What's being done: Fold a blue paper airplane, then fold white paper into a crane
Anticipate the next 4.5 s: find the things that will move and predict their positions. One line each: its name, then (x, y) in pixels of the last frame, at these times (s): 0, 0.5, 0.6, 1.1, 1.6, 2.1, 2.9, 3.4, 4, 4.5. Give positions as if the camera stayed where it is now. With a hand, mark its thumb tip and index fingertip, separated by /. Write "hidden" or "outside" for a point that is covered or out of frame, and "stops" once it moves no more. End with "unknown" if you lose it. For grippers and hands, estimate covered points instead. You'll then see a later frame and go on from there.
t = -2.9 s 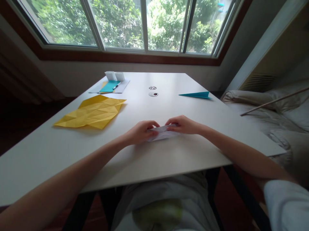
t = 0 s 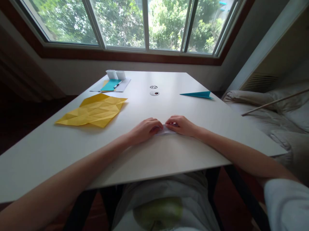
white folded origami paper: (165, 130) (163, 129) (163, 129) (163, 130) (164, 131) (163, 131) (157, 132) (165, 134) (162, 135) (162, 136)
left hand: (159, 129)/(163, 130) (158, 126)/(161, 126) (157, 125)/(161, 126) (160, 129)/(162, 128) (162, 135)/(164, 137) (151, 140)/(158, 139) (150, 133)/(155, 132) (160, 138)/(166, 133) (160, 131)/(163, 132) (158, 127)/(156, 122)
right hand: (167, 126)/(166, 127) (167, 125)/(166, 128) (166, 125)/(166, 128) (167, 126)/(164, 126) (166, 131)/(164, 128) (175, 133)/(172, 128) (172, 125)/(168, 123) (168, 128)/(165, 118) (165, 128)/(163, 122) (164, 130)/(165, 119)

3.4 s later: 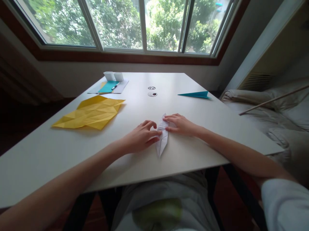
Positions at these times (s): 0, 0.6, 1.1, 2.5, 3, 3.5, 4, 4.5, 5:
left hand: (158, 139)/(164, 135) (158, 132)/(161, 133) (155, 128)/(154, 123) (155, 128)/(156, 119) (155, 129)/(154, 130) (156, 131)/(159, 133) (155, 136)/(159, 138) (146, 141)/(159, 141) (154, 141)/(158, 138)
right hand: (165, 129)/(162, 119) (163, 130)/(161, 123) (162, 131)/(162, 120) (163, 132)/(163, 119) (164, 131)/(163, 127) (165, 131)/(162, 132) (167, 133)/(162, 135) (165, 134)/(162, 135) (168, 134)/(163, 134)

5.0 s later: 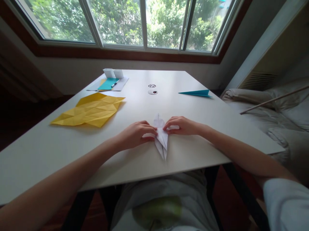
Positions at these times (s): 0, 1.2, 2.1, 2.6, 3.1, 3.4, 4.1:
left hand: (155, 139)/(159, 136) (155, 139)/(158, 134) (154, 141)/(157, 139) (153, 140)/(158, 136) (151, 140)/(158, 138) (150, 140)/(158, 137) (148, 140)/(157, 139)

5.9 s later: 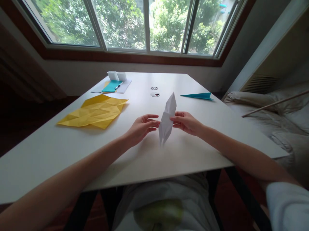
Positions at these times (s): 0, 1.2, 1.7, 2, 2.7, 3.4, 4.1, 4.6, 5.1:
white folded origami paper: (167, 121) (163, 126) (163, 123) (164, 124) (163, 125) (162, 126) (164, 126) (164, 124) (165, 122)
left hand: (159, 122)/(159, 117) (160, 133)/(162, 132) (162, 129)/(161, 128) (162, 128)/(161, 118) (162, 130)/(162, 130) (163, 130)/(162, 128) (162, 131)/(163, 123) (160, 131)/(158, 121) (160, 126)/(160, 124)
right hand: (170, 117)/(170, 117) (168, 132)/(166, 133) (168, 126)/(168, 128) (168, 128)/(167, 126) (167, 127)/(164, 124) (164, 131)/(164, 125) (168, 131)/(164, 124) (168, 132)/(166, 118) (168, 129)/(167, 122)

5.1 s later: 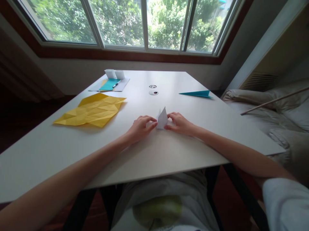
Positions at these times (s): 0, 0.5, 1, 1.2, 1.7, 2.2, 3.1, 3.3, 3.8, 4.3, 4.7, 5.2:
white folded origami paper: (162, 120) (161, 115) (158, 110) (159, 111) (158, 109) (157, 111) (161, 111) (158, 113) (159, 112) (160, 114) (160, 115) (161, 121)
left hand: (157, 123)/(157, 122) (161, 125)/(158, 121) (158, 122)/(152, 112) (159, 122)/(151, 112) (161, 122)/(159, 119) (162, 122)/(158, 118) (160, 120)/(156, 113) (161, 122)/(160, 114) (160, 122)/(157, 118) (160, 123)/(158, 121) (161, 124)/(159, 122) (160, 124)/(156, 130)
right hand: (165, 127)/(165, 120) (165, 122)/(163, 121) (164, 120)/(165, 111) (163, 121)/(163, 120) (162, 124)/(162, 121) (162, 129)/(160, 121) (163, 123)/(162, 120) (164, 124)/(163, 122) (164, 124)/(165, 115) (163, 122)/(163, 120) (163, 122)/(165, 122) (164, 125)/(164, 127)

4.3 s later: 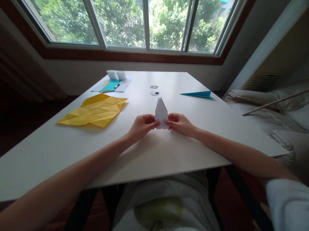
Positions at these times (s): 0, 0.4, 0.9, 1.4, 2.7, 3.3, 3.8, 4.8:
white folded origami paper: (161, 115) (162, 116) (162, 121) (162, 128) (162, 129) (162, 128) (163, 127) (162, 131)
left hand: (162, 123)/(160, 122) (162, 125)/(161, 123) (162, 124)/(158, 131) (161, 130)/(160, 125) (160, 129)/(160, 126) (160, 130)/(157, 124) (159, 128)/(158, 127) (159, 129)/(158, 131)
right hand: (165, 123)/(164, 121) (165, 123)/(166, 122) (165, 125)/(166, 128) (165, 129)/(164, 125) (164, 131)/(163, 126) (165, 131)/(165, 122) (165, 131)/(168, 128) (166, 129)/(166, 130)

